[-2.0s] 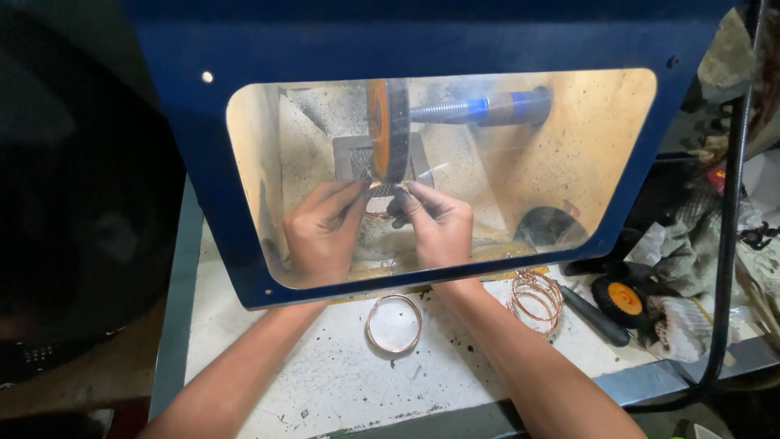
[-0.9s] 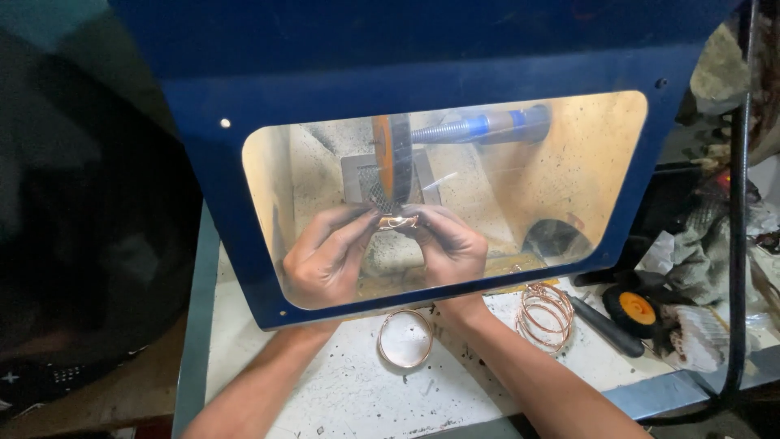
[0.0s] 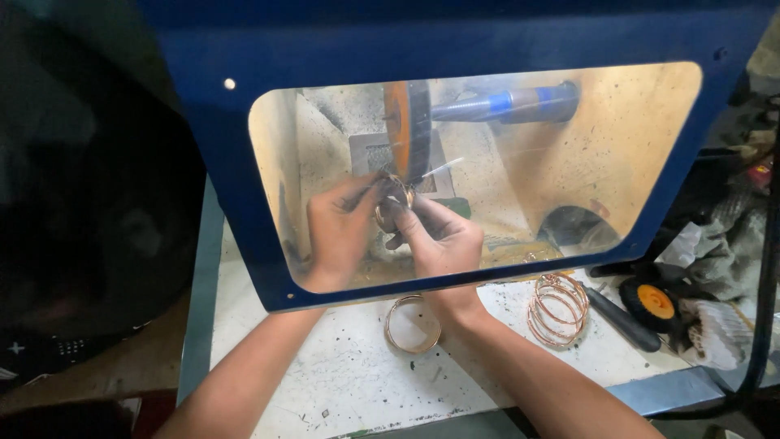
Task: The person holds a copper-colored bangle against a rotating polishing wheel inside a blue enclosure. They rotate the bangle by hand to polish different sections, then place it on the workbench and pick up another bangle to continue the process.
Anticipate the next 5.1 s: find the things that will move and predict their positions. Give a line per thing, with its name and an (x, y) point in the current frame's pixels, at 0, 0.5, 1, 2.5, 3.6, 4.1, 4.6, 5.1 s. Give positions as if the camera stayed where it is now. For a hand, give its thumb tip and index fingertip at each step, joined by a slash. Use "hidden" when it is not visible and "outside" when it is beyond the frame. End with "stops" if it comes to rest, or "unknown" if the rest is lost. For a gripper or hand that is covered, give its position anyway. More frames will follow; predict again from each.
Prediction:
copper-colored bangle: (394, 204) (396, 205) (395, 209) (393, 198) (414, 209) (399, 206) (390, 205) (388, 206)
left hand: (381, 185)/(384, 172) (389, 188)/(401, 184) (383, 210)/(400, 195) (372, 180)/(379, 175) (400, 209)/(403, 193) (376, 187)/(383, 177) (374, 181)/(381, 173) (401, 193)/(399, 177)
right hand: (391, 203)/(387, 191) (377, 209)/(381, 197) (409, 216)/(419, 187) (401, 191)/(396, 179) (422, 202)/(418, 198) (400, 194)/(392, 189) (393, 199)/(386, 192) (377, 227)/(386, 214)

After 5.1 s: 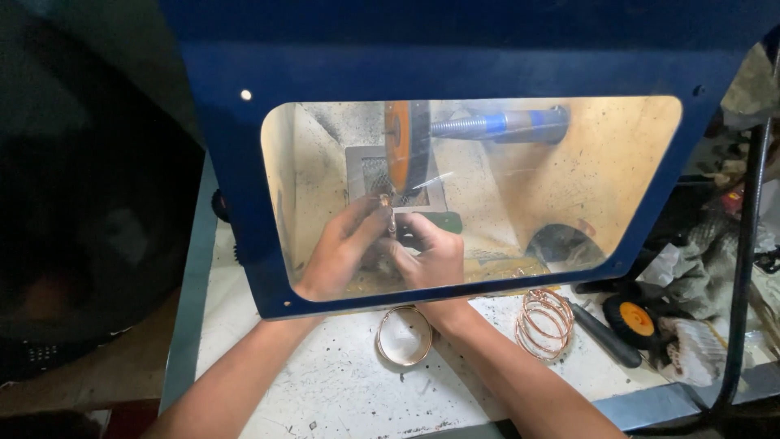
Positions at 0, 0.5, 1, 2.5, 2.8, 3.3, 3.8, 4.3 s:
copper-colored bangle: (386, 217) (393, 218) (397, 214) (388, 206) (393, 216) (398, 217) stops
left hand: (400, 204)/(397, 189) (391, 214)/(399, 200) (393, 198)/(388, 186) (376, 209)/(385, 181) (377, 199)/(385, 184) (384, 196)/(389, 186) (399, 216)/(396, 199) (398, 213)/(396, 197)
right hand: (374, 237)/(383, 224) (402, 227)/(418, 208) (410, 210)/(404, 198) (400, 218)/(396, 211) (400, 212)/(397, 203) (409, 209)/(397, 208) (410, 213)/(407, 201) (406, 220)/(405, 205)

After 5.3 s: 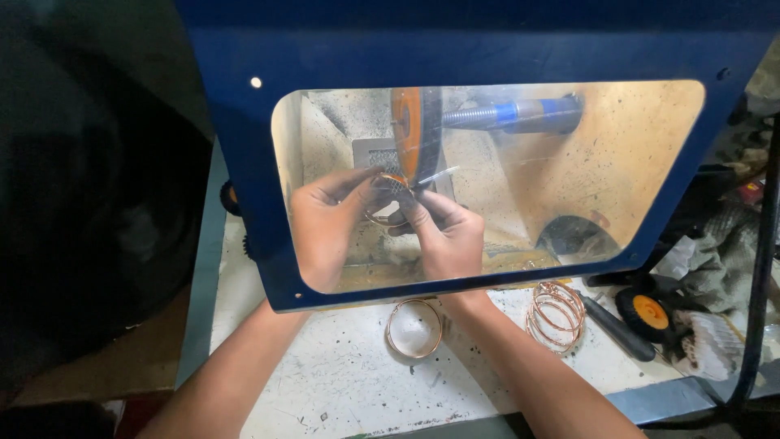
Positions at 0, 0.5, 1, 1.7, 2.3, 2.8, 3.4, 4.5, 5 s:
copper-colored bangle: (390, 200) (414, 205) (406, 204) (402, 205) (411, 209) (414, 208) (402, 208) (408, 206) (394, 204)
left hand: (385, 177)/(381, 164) (398, 198)/(400, 180) (394, 198)/(390, 169) (390, 195)/(379, 164) (401, 206)/(394, 177) (403, 211)/(395, 172) (389, 199)/(367, 154) (392, 199)/(368, 150) (377, 193)/(354, 146)
right hand: (398, 196)/(391, 189) (418, 210)/(415, 198) (419, 200)/(412, 189) (409, 197)/(406, 185) (427, 207)/(420, 201) (427, 207)/(424, 196) (413, 203)/(417, 193) (418, 203)/(416, 192) (407, 193)/(402, 186)

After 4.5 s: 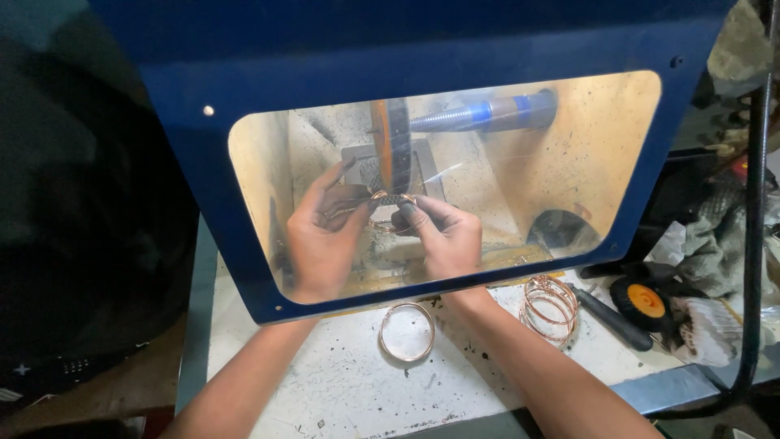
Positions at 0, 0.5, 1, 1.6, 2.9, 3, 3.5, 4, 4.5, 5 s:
copper-colored bangle: (390, 211) (376, 210) (387, 212) (382, 210) (374, 211) (381, 210) (384, 212) (378, 208) (390, 213) (383, 211)
left hand: (373, 205)/(346, 158) (359, 200)/(332, 155) (375, 204)/(347, 159) (369, 206)/(352, 172) (359, 199)/(360, 184) (371, 205)/(370, 189) (368, 203)/(364, 186) (360, 200)/(360, 179) (370, 207)/(365, 176) (364, 200)/(348, 164)
right hand: (399, 207)/(398, 196) (387, 198)/(383, 191) (392, 210)/(392, 200) (393, 203)/(387, 192) (392, 202)/(384, 196) (397, 209)/(389, 203) (396, 206)/(392, 196) (391, 207)/(384, 197) (391, 220)/(393, 205) (394, 202)/(392, 193)

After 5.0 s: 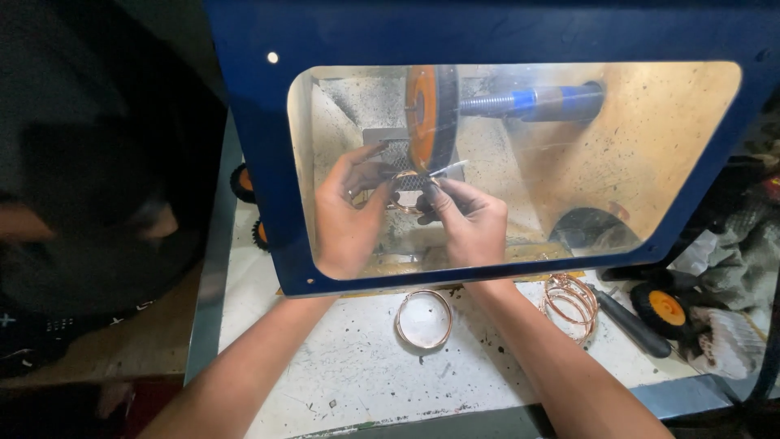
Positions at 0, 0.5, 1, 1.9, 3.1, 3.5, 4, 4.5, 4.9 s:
copper-colored bangle: (412, 194) (409, 188) (422, 195) (418, 196) (429, 199) (435, 205) (435, 207) (425, 203) (409, 198)
left hand: (393, 181)/(381, 142) (385, 178)/(378, 135) (403, 189)/(399, 151) (399, 191)/(383, 147) (413, 201)/(416, 170) (417, 208)/(418, 185) (419, 210)/(420, 190) (408, 195)/(402, 158) (384, 186)/(368, 136)
right hand: (424, 185)/(421, 177) (421, 187)/(414, 181) (426, 200)/(429, 187) (429, 188)/(426, 177) (436, 196)/(433, 190) (439, 196)/(433, 189) (436, 196)/(431, 193) (420, 196)/(416, 187) (415, 194)/(410, 182)

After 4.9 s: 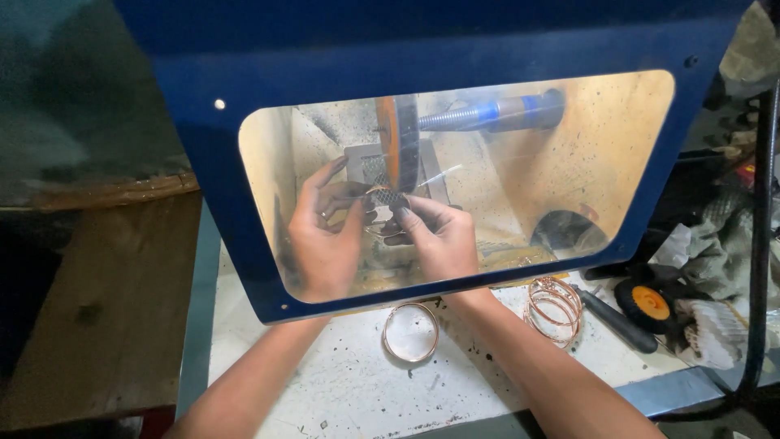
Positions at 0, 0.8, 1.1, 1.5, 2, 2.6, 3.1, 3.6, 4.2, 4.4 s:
left hand: (359, 203)/(339, 157) (382, 207)/(370, 178) (380, 210)/(366, 170) (376, 200)/(349, 150) (359, 196)/(326, 142) (371, 203)/(337, 145) (365, 196)/(325, 142) (361, 197)/(326, 144) (366, 201)/(339, 149) (370, 194)/(337, 141)
right hand: (389, 209)/(384, 198) (396, 210)/(396, 203) (399, 211)/(400, 201) (396, 212)/(396, 197) (385, 208)/(384, 192) (390, 218)/(386, 202) (387, 204)/(385, 191) (385, 211)/(382, 204) (393, 209)/(391, 195) (394, 204)/(391, 192)

